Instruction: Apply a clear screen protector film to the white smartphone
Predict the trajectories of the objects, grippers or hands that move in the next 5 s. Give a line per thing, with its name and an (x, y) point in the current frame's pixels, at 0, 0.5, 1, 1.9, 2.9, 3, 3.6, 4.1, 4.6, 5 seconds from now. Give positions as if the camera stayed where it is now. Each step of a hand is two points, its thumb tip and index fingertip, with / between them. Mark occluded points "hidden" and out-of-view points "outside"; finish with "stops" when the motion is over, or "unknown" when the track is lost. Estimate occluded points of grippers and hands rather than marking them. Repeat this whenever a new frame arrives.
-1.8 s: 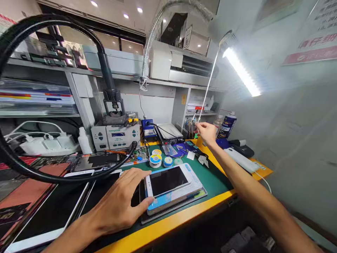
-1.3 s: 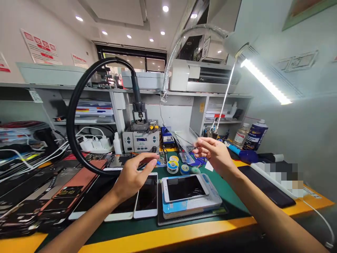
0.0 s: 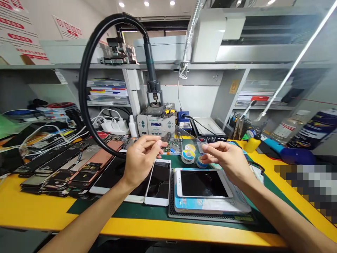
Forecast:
clear screen protector: (187, 144) (186, 145) (185, 145) (189, 143) (183, 145) (183, 145) (192, 145) (176, 153) (172, 152) (170, 154)
left hand: (163, 141)/(162, 140) (161, 139)/(159, 138) (161, 139)/(159, 138) (160, 140)/(161, 137) (160, 140)/(166, 141) (161, 141)/(167, 142) (170, 143)/(172, 134) (172, 155)/(169, 131) (176, 162)/(172, 132) (175, 162)/(171, 134)
right hand: (202, 145)/(205, 149) (206, 146)/(206, 148) (207, 148)/(212, 150) (207, 147)/(209, 144) (206, 149)/(206, 147) (206, 150)/(207, 147) (208, 152)/(208, 151) (200, 170)/(200, 171) (198, 174)/(201, 172) (197, 174)/(198, 175)

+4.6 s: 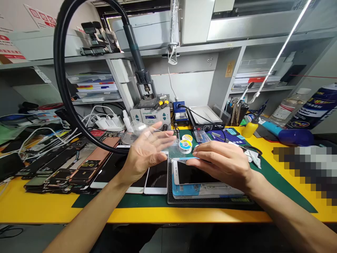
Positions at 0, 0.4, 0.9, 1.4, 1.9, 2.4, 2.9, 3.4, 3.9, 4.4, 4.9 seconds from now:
clear screen protector: (162, 143) (160, 146) (161, 144) (156, 151) (155, 151) (159, 164) (160, 169) (160, 170) (160, 170) (162, 171) (164, 173)
left hand: (165, 153)/(162, 123) (164, 153)/(162, 126) (164, 149)/(161, 126) (163, 160)/(162, 125) (172, 174)/(168, 131) (177, 180)/(173, 137) (179, 183)/(177, 141) (180, 185)/(178, 142) (181, 182)/(176, 140) (180, 181)/(174, 140) (183, 182)/(179, 144)
right hand: (190, 163)/(193, 161) (189, 163)/(190, 164) (189, 161)/(189, 165) (192, 152)/(191, 147) (191, 148)/(185, 149) (192, 147)/(186, 148) (192, 142)/(191, 151) (194, 144)/(195, 152) (193, 145)/(192, 150) (193, 143)/(186, 147) (192, 143)/(189, 148)

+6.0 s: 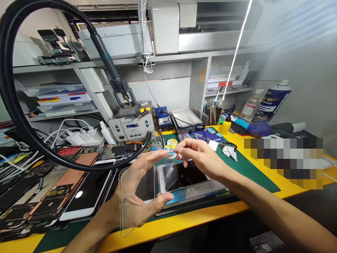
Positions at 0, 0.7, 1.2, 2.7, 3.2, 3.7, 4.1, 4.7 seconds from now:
clear screen protector: (147, 186) (147, 185) (146, 184) (149, 186) (150, 186) (148, 185) (148, 181) (151, 169)
left hand: (167, 192)/(162, 155) (167, 191)/(161, 154) (165, 190)/(157, 153) (166, 190)/(160, 155) (166, 190)/(161, 154) (166, 189)/(160, 153) (165, 189)/(155, 151) (166, 187)/(155, 146)
right hand: (175, 149)/(179, 154) (177, 154)/(178, 157) (175, 147)/(172, 150) (178, 148)/(174, 149) (178, 147)/(175, 150) (178, 150)/(174, 145) (176, 158)/(171, 151) (174, 180)/(165, 152)

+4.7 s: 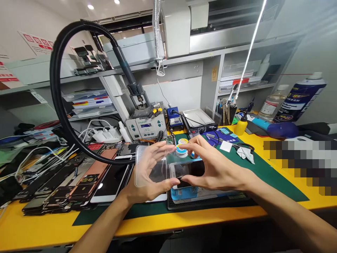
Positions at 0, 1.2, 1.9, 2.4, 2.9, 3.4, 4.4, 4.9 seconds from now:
clear screen protector: (164, 165) (172, 165) (177, 160) (182, 144) (197, 132) (199, 130) stops
clear backing film: hidden (157, 162) (155, 157) (135, 159) (130, 145) hidden hidden hidden
left hand: (178, 182)/(168, 144) (175, 190)/(164, 145) (169, 182)/(161, 142) (151, 169)/(150, 136) (139, 139)/(138, 128) (154, 144)/(140, 153) unknown
right hand: (186, 177)/(177, 150) (189, 177)/(183, 150) (192, 172)/(187, 145) (192, 161)/(191, 135) (194, 147)/(199, 123) (197, 146)/(201, 122) stops

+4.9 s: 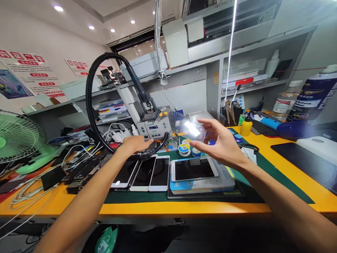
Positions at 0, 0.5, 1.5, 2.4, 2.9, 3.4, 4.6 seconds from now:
clear screen protector: (193, 130) (199, 143) (191, 157) (191, 156) (190, 160) (191, 163) (192, 166)
left hand: (147, 144)/(143, 141) (154, 142)/(155, 137) (172, 166)/(174, 155) (176, 163)/(176, 150) (175, 158)/(173, 158) (175, 160)/(174, 161) (177, 163)/(174, 163)
right hand: (190, 143)/(195, 122) (199, 155)/(196, 135) (205, 167)/(198, 145) (205, 147)/(202, 144) (205, 152)/(206, 150) (205, 154)/(207, 153) (204, 156)/(207, 155)

